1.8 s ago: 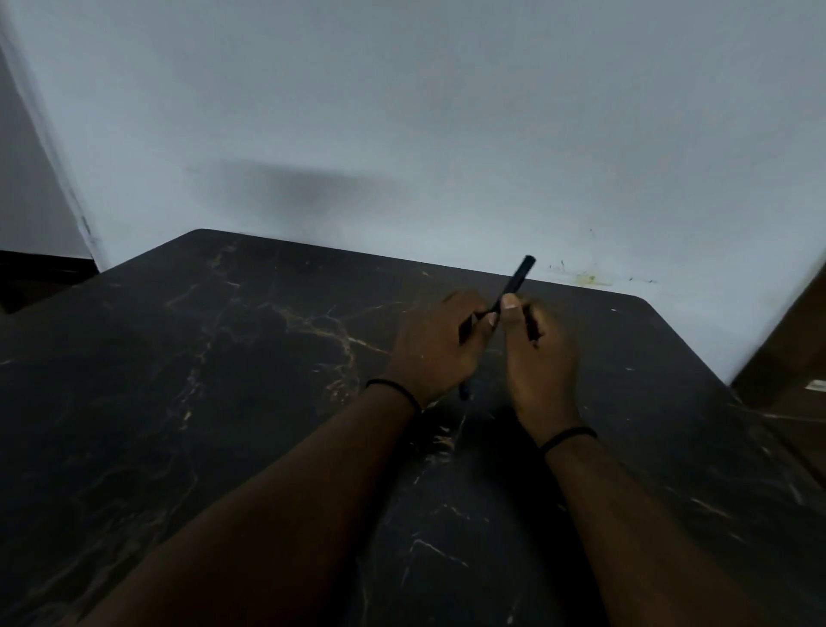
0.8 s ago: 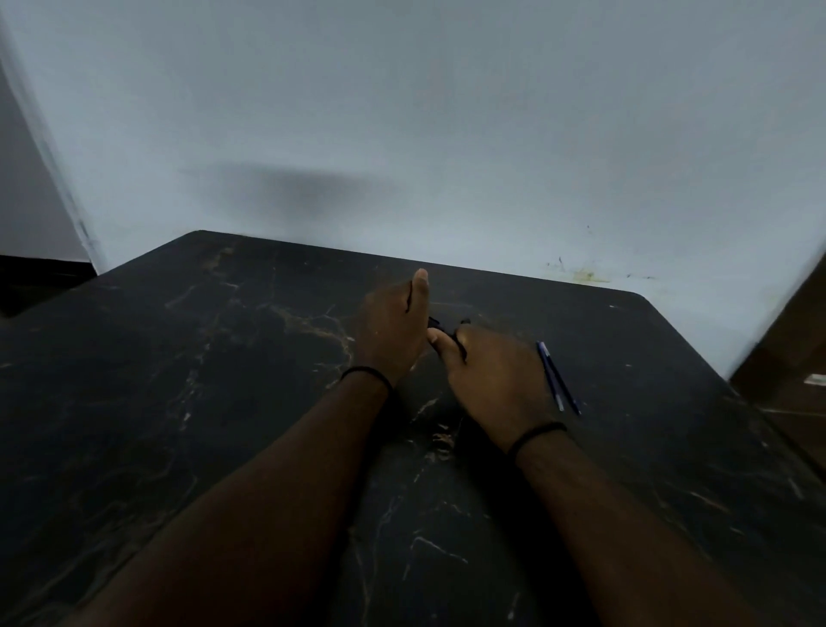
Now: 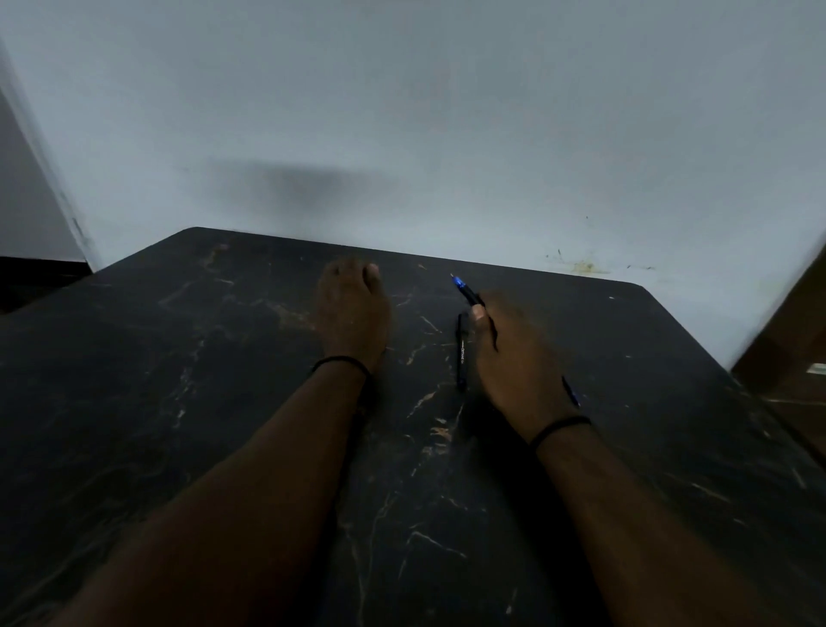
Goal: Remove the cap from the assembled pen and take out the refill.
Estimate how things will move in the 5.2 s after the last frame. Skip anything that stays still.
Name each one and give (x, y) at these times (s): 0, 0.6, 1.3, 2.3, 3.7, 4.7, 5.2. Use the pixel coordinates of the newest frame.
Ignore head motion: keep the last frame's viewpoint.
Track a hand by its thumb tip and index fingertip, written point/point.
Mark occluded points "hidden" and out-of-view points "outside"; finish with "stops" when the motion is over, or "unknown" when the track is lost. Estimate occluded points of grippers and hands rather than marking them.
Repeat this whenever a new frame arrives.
black pen barrel: (488, 323) (473, 339) (463, 334) (468, 330) (473, 331) (472, 330) (479, 336)
black pen grip section with blue tip: (463, 288) (449, 293) (440, 288) (439, 297) (442, 301) (447, 302) (448, 305)
left hand: (369, 267)/(367, 280) (450, 286)/(474, 288) (438, 279)/(456, 288) (435, 285)/(451, 294) (436, 286)/(451, 297) (442, 289)/(456, 300) (444, 290)/(458, 302)
right hand: (480, 304)/(475, 313) (465, 303)/(453, 329) (468, 306)/(449, 326) (450, 322)/(462, 319) (452, 330)/(457, 323) (463, 315)/(459, 334) (455, 325)/(461, 332)

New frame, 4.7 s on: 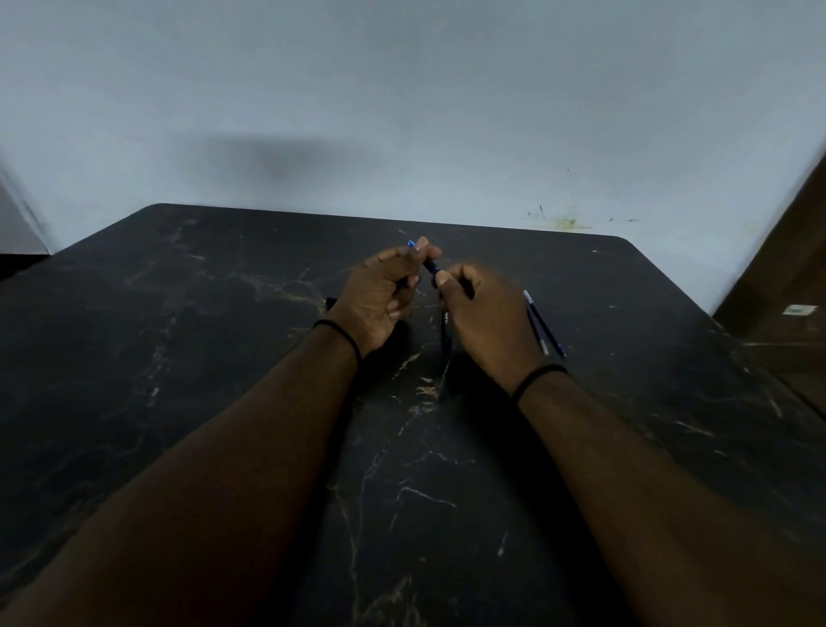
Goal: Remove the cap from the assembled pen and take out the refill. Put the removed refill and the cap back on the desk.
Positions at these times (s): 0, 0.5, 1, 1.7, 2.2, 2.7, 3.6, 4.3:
black pen barrel: (453, 287) (461, 293) (468, 295) (487, 279) (495, 262) (429, 251) (413, 247) (414, 247)
black pen grip section with blue tip: (425, 259) (426, 262) (410, 251) hidden hidden (434, 309) stops
blue ink refill with white end: hidden hidden (432, 271) (465, 246) (514, 224) (517, 207) (549, 273) (546, 311)
left hand: (420, 247)/(435, 257) (422, 248)/(437, 259) (408, 238)/(421, 253) (397, 284)/(379, 292) (479, 291)/(480, 268) (438, 260)/(427, 276) (421, 252)/(406, 279) (421, 253)/(405, 279)
right hand: (443, 272)/(440, 292) (436, 282)/(442, 290) (443, 280)/(447, 287) (466, 255)/(473, 268) (502, 229)/(510, 232) (514, 212)/(535, 180) (544, 280)/(553, 292) (566, 302)/(572, 305)

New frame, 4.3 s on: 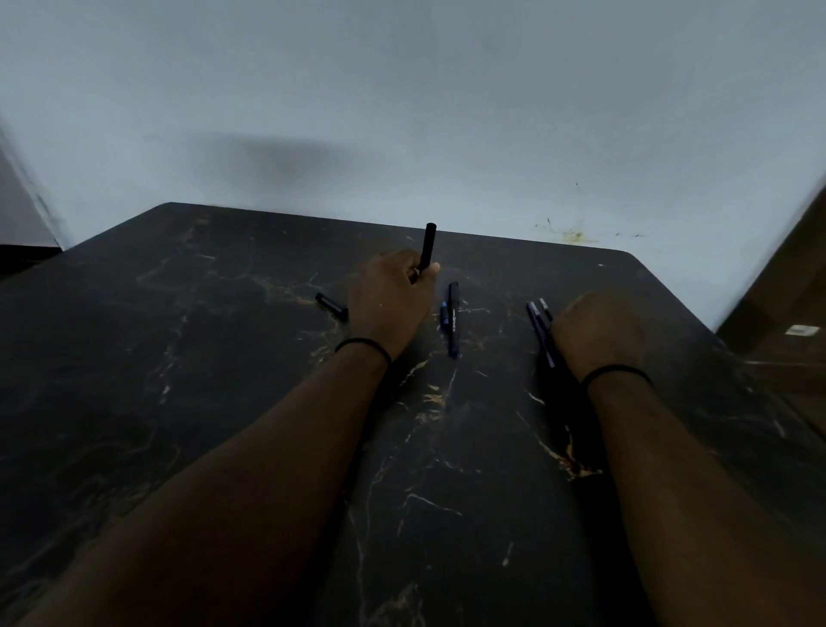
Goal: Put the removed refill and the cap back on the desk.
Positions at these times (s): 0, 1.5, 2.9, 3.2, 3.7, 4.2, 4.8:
black pen barrel: (425, 256) (424, 256) (425, 257) (427, 259) (436, 265) (436, 267) (474, 269)
blue ink refill with white end: (541, 336) (541, 336) (484, 242) (491, 238) (510, 212) (499, 219) (483, 238)
left hand: (432, 262)/(416, 288) (432, 261)/(416, 288) (431, 264)/(417, 288) (433, 267)/(418, 288) (441, 271)/(426, 291) (441, 270)/(433, 286) (476, 276)/(473, 286)
right hand: (573, 315)/(578, 318) (545, 307)/(555, 323) (492, 271)/(472, 246) (488, 263)/(482, 222) (498, 260)/(505, 195) (490, 263)/(491, 206) (482, 254)/(481, 255)

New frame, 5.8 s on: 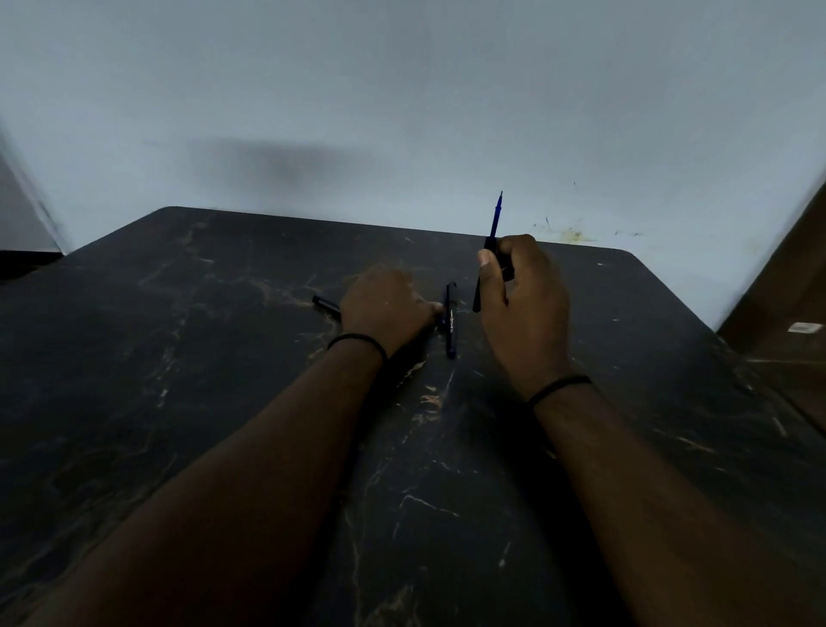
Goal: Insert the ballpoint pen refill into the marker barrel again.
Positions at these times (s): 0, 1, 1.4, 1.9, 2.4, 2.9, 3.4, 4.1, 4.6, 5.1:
black pen barrel: (484, 271) (481, 277) (476, 301) stops
black pen grip section with blue tip: (439, 319) (409, 279) (396, 262) (406, 263) (408, 263) (430, 271) (442, 272) (440, 273) (439, 272) (438, 282)
blue ink refill with white end: (493, 233) (486, 238) (446, 285) (443, 287) (444, 285) (452, 283) hidden hidden hidden hidden
left hand: (441, 299)/(410, 303) (418, 271)/(411, 305) (384, 254)/(398, 263) (395, 257)/(406, 264) (396, 257)/(408, 266) (419, 256)/(421, 272) (430, 260)/(431, 271) (429, 262)/(430, 276) (432, 262)/(429, 274) (436, 261)/(433, 281)
right hand: (489, 252)/(490, 261) (482, 256)/(486, 265) (454, 290)/(453, 291) (456, 292)/(455, 292) (457, 288)/(459, 288) (457, 287)/(455, 287) (461, 293)/(465, 291) (456, 298)/(474, 294) (461, 292)/(463, 303) (462, 298)/(466, 296)

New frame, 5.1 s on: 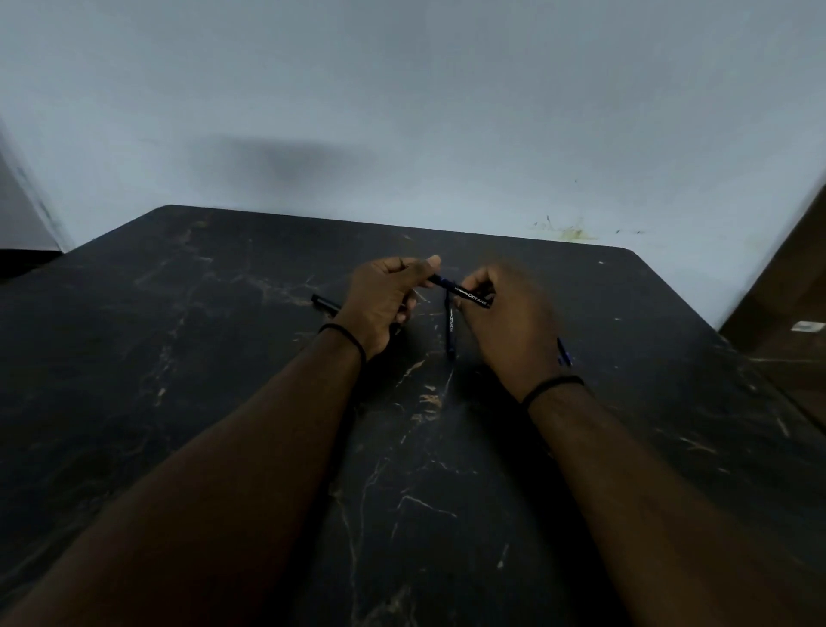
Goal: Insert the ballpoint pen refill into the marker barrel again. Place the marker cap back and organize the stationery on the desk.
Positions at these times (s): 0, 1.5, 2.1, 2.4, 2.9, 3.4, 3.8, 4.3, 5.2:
black pen cap: (327, 304) (327, 304) (327, 304) (327, 304) (351, 293) (374, 283) (393, 274) (388, 269) (389, 266)
black pen grip section with blue tip: (438, 279) (426, 266) (423, 271) (422, 270) (439, 256) (427, 263) (426, 274) (434, 275) (419, 281)
left hand: (436, 259)/(433, 278) (424, 258)/(429, 265) (423, 257)/(432, 271) (421, 262)/(430, 270) (372, 230)/(373, 268) (353, 286)/(340, 284) (404, 281)/(404, 271) (397, 276)/(397, 263) (379, 252)/(381, 256)
right hand: (462, 296)/(466, 294) (451, 285)/(451, 285) (449, 289)/(450, 293) (449, 286)/(448, 292) (466, 279)/(465, 283) (458, 282)/(457, 291) (454, 289)/(452, 297) (461, 287)/(461, 300) (450, 293)/(450, 303)

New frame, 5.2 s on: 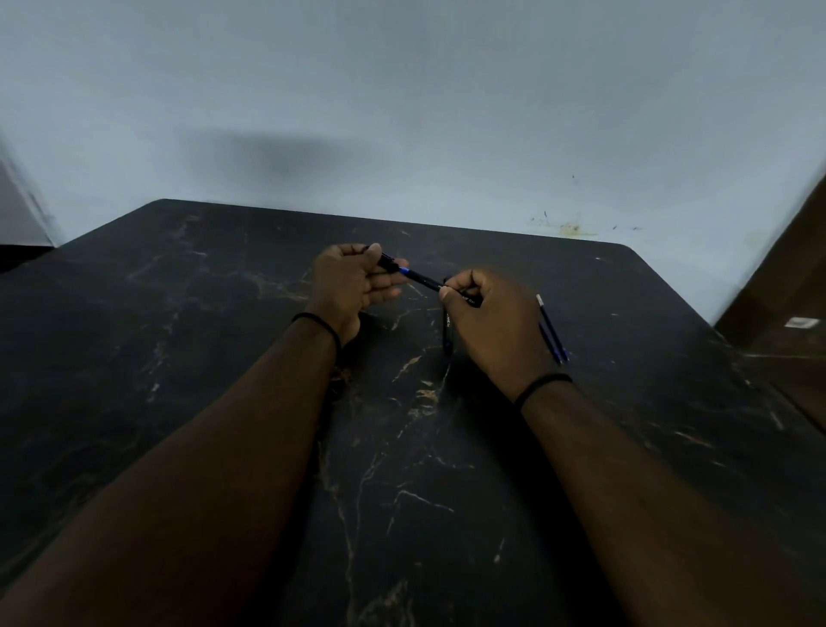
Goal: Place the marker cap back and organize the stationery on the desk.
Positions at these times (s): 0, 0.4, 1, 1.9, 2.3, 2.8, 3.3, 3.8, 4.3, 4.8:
black pen barrel: (458, 295) (458, 294) (456, 293) (459, 294) (504, 287) (472, 317) (464, 318) (464, 317) (462, 325) (462, 325)
black pen cap: (386, 261) (391, 263) (403, 274) (413, 273) (481, 257) (464, 291) stops
blue ink refill with white end: (547, 339) (547, 339) (547, 339) (547, 339) hidden hidden hidden hidden hidden (532, 320)
left hand: (375, 247)/(378, 252) (382, 248)/(384, 254) (398, 251)/(389, 260) (406, 251)/(401, 257) (396, 239)/(404, 255) (414, 262)/(416, 281) (419, 263)/(420, 283) (420, 265)/(419, 286) (420, 271)/(413, 298) (416, 282)/(412, 306)
right hand: (447, 288)/(447, 298) (444, 288)/(446, 299) (442, 289)/(442, 296) (445, 285)/(446, 294) (499, 281)/(503, 297) (482, 298)/(488, 310) (465, 294)/(479, 311) (466, 292)/(476, 313) (521, 302)/(540, 298) (533, 325)/(540, 333)

